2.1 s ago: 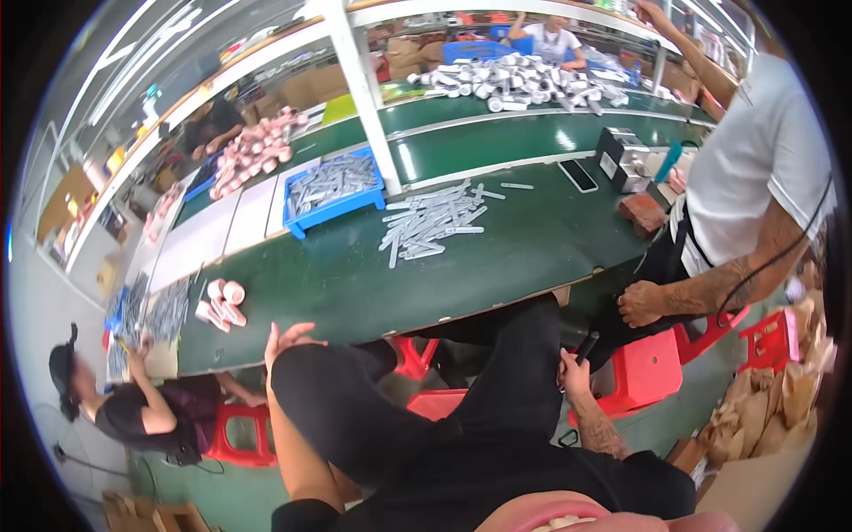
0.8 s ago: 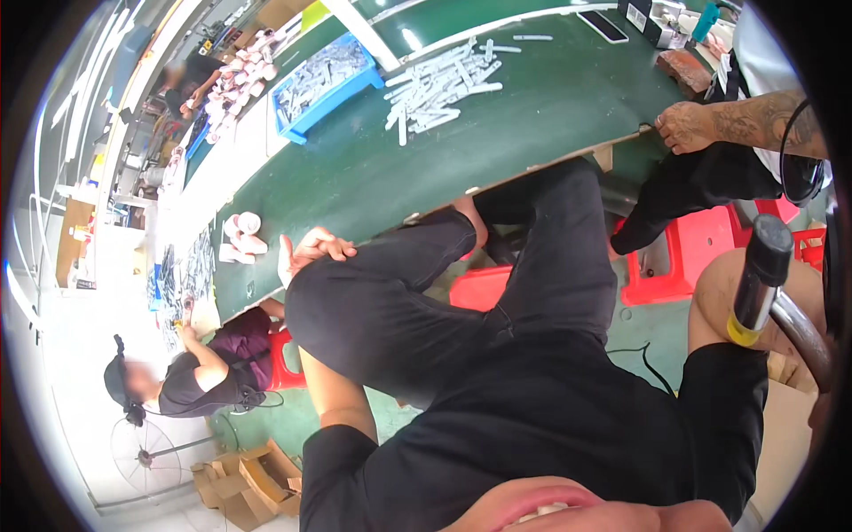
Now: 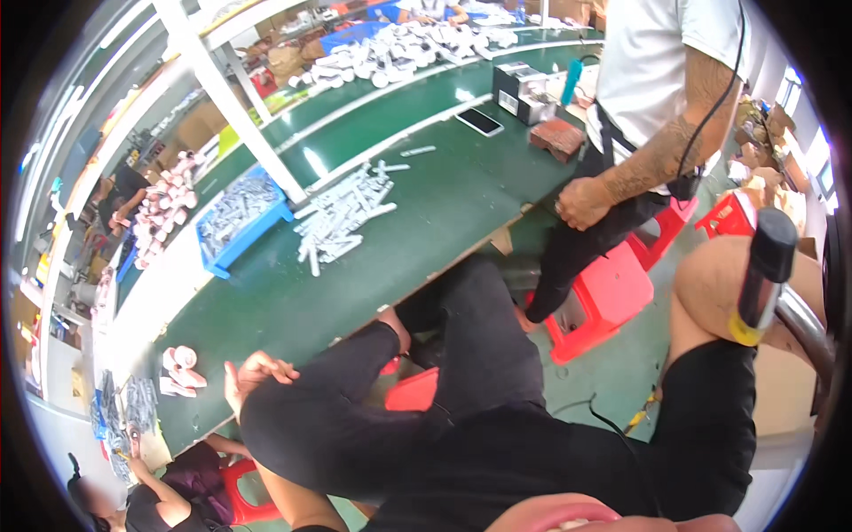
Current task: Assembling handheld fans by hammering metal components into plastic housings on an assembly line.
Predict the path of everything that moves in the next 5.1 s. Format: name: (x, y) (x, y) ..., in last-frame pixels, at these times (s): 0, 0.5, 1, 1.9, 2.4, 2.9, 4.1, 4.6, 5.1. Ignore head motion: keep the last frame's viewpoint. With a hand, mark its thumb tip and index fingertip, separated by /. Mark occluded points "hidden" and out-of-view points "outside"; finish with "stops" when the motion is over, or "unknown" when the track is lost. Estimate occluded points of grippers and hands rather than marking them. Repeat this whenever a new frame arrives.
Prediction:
small mallet with black grip and yellow tip: hidden (497, 142) (455, 167) (451, 175) (466, 211) (591, 295) hidden (609, 279) (614, 279)
left hand: (219, 356)/(271, 366) (219, 362)/(270, 374) (225, 352)/(271, 363) (223, 340)/(268, 354) (217, 347)/(257, 357) stops

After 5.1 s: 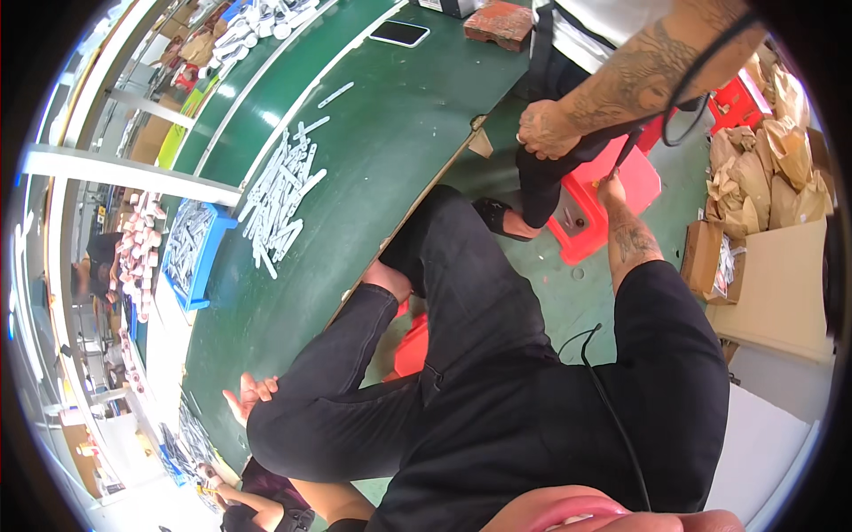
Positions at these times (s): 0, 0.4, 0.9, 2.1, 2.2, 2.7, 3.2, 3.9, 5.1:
small mallet with black grip and yellow tip: (618, 162) (613, 164) (613, 174) (540, 272) (533, 259) (437, 126) (377, 108) (401, 76) (442, 68)
flat gray strip: (269, 265) (269, 265) (269, 265) (269, 265) (269, 265) (269, 265) (269, 265) (269, 265) (257, 281)
left hand: (224, 389)/(253, 381) (221, 389)/(252, 387) (235, 386)/(266, 385) (227, 384)/(259, 382) (226, 388)/(258, 386) (218, 410)/(249, 404) (218, 434)/(251, 427) (226, 410)/(257, 404) (273, 294)/(270, 294)
right hand: (599, 184)/(601, 181) (597, 175)/(602, 173) (601, 179)/(604, 176) (534, 277)/(538, 279) (509, 264)/(517, 265) (400, 130)/(411, 147) (382, 126)/(396, 129) (387, 116)/(412, 104) (404, 105)/(429, 102)

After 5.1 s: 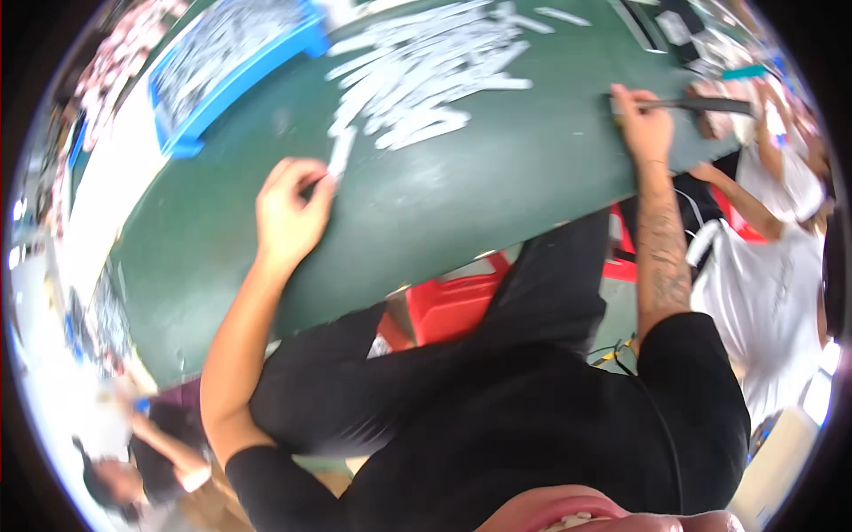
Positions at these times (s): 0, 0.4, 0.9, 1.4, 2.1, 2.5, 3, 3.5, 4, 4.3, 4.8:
small mallet with black grip and yellow tip: (672, 104) (671, 93) (677, 80) (672, 90) (669, 126) (653, 93) (677, 108) (757, 94) (684, 95) (639, 100) (569, 116)
flat gray strip: (341, 154) (341, 152) (336, 155) (338, 159) (332, 158) (337, 155) (337, 156) (328, 166) (323, 163) (345, 160) (345, 160)
left hand: (330, 177)/(324, 174) (333, 179)/(325, 169) (331, 181)/(320, 164) (333, 181)/(324, 164) (324, 170)/(321, 158) (328, 174)/(322, 160) (325, 177)/(320, 163) (318, 183)/(313, 170) (297, 175)/(282, 153) (563, 328)/(571, 310) (551, 226)/(543, 210)
right hand: (615, 89)/(626, 102) (659, 63)/(658, 67) (646, 49)/(652, 70) (638, 63)/(644, 81) (659, 94)/(648, 94) (683, 17)/(671, 15) (723, 81)/(719, 95) (724, 115)/(739, 99) (604, 61)/(611, 74) (598, 90)/(609, 100) (595, 124)/(595, 116)

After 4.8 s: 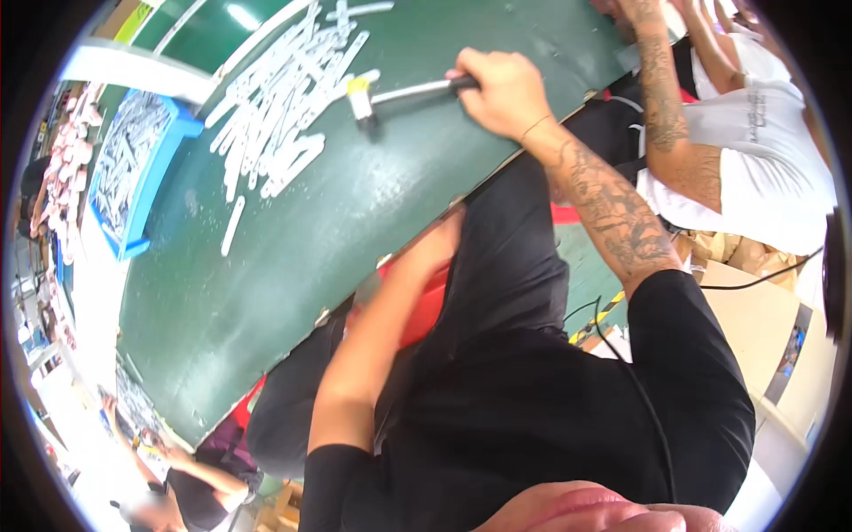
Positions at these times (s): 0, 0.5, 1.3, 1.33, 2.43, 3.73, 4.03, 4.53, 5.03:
small mallet with black grip and yellow tip: (437, 88) (463, 94) (413, 95) (415, 96) (429, 94) (456, 100) (455, 104) (447, 105) (440, 105)
handful of gray strips: hidden hidden hidden hidden hidden (134, 135) (144, 136) (119, 142) (91, 167)
left hand: (467, 204)/(459, 189) (451, 205)/(437, 179) (543, 280)/(562, 254) (537, 263)/(552, 233) (355, 447)/(335, 427) (152, 168)/(158, 97) (146, 162)/(153, 105) (132, 162)/(128, 130) (109, 180)/(100, 149)
right hand: (469, 83)/(464, 75) (477, 88)/(485, 84) (428, 88)/(437, 84) (426, 88)/(435, 84) (443, 89)/(456, 86) (468, 90)/(481, 91) (464, 93)/(476, 93) stops

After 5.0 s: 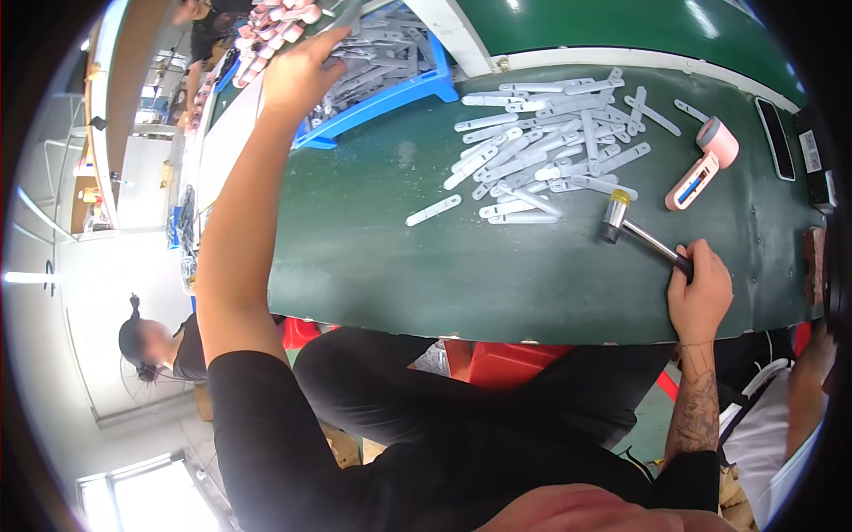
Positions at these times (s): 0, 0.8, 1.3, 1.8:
handful of gray strips: (330, 37) (308, 47) (482, 161) (496, 174)
left hand: (342, 62)/(350, 30) (317, 79)/(322, 39) (477, 181)/(511, 156) (509, 199)/(526, 167)

